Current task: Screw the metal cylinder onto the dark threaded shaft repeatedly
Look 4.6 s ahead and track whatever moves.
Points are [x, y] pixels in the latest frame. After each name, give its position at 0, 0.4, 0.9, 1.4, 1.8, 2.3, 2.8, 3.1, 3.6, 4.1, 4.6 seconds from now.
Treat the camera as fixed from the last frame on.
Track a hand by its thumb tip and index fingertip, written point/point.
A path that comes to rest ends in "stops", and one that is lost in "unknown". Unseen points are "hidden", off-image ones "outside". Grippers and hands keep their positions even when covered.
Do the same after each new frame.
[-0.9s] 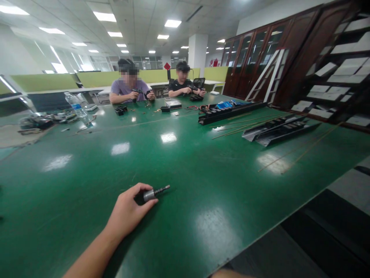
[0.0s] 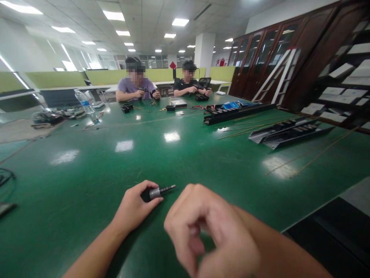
right hand: outside/[180, 256] [168, 189]/[168, 180] [168, 198]/[162, 189] [167, 196]/[164, 193] [167, 196]/[163, 192] [167, 196]/[163, 193] [168, 195]/[165, 192] [168, 195]/[166, 192] [167, 196]/[167, 191] [166, 194]/[167, 191] [168, 193]/[169, 190]

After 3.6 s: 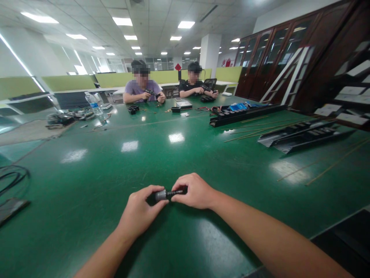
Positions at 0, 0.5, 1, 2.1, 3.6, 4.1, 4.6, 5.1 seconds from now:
small coiled metal sleeve: [176, 192] [176, 191] [176, 190] [177, 188] [179, 186] stops
right hand: [173, 199]/[174, 194] [173, 197]/[173, 194] [174, 196]/[175, 193] [176, 194]/[177, 191] [178, 192]/[178, 189] stops

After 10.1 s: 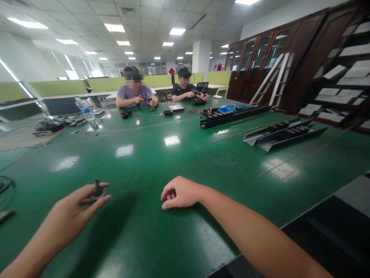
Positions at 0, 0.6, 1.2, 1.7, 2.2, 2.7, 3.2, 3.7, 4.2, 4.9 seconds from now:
metal cylinder with dark shaft: [97, 194] [148, 200] [148, 198] [149, 197] [151, 198] stops
small coiled metal sleeve: [97, 185] [162, 195] stops
left hand: [117, 195]/[116, 184] [155, 204]/[155, 195] [155, 204]/[154, 188] [152, 201]/[155, 192] [155, 204]/[157, 194] stops
right hand: [163, 211]/[162, 203] [163, 208]/[161, 199] [164, 202]/[158, 194] [164, 201]/[157, 193] [163, 203]/[156, 194] [164, 201]/[158, 195] [163, 201]/[159, 196] stops

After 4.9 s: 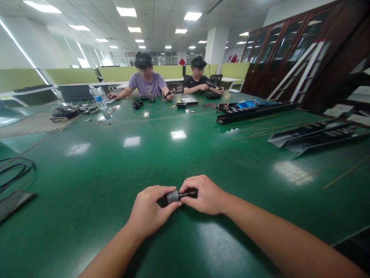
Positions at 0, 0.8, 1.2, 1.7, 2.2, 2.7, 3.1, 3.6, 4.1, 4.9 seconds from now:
right hand: [184, 200]/[181, 198] [183, 201]/[182, 198] [184, 201]/[183, 197] [184, 200]/[183, 197] [184, 200]/[183, 196] [184, 200]/[182, 196] [185, 199]/[183, 195] [184, 198]/[183, 194] [186, 197]/[184, 194] [186, 194]/[184, 190]

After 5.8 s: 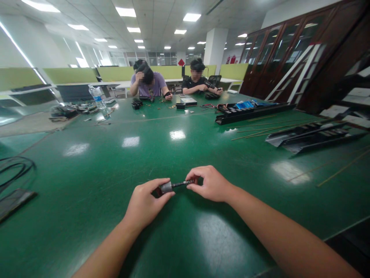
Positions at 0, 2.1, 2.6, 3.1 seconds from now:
small coiled metal sleeve: [190, 181] [191, 182] [188, 186] [186, 188]
right hand: [189, 187]/[187, 184] [188, 188]/[187, 184] [188, 194]/[185, 190] [183, 197]/[180, 192]

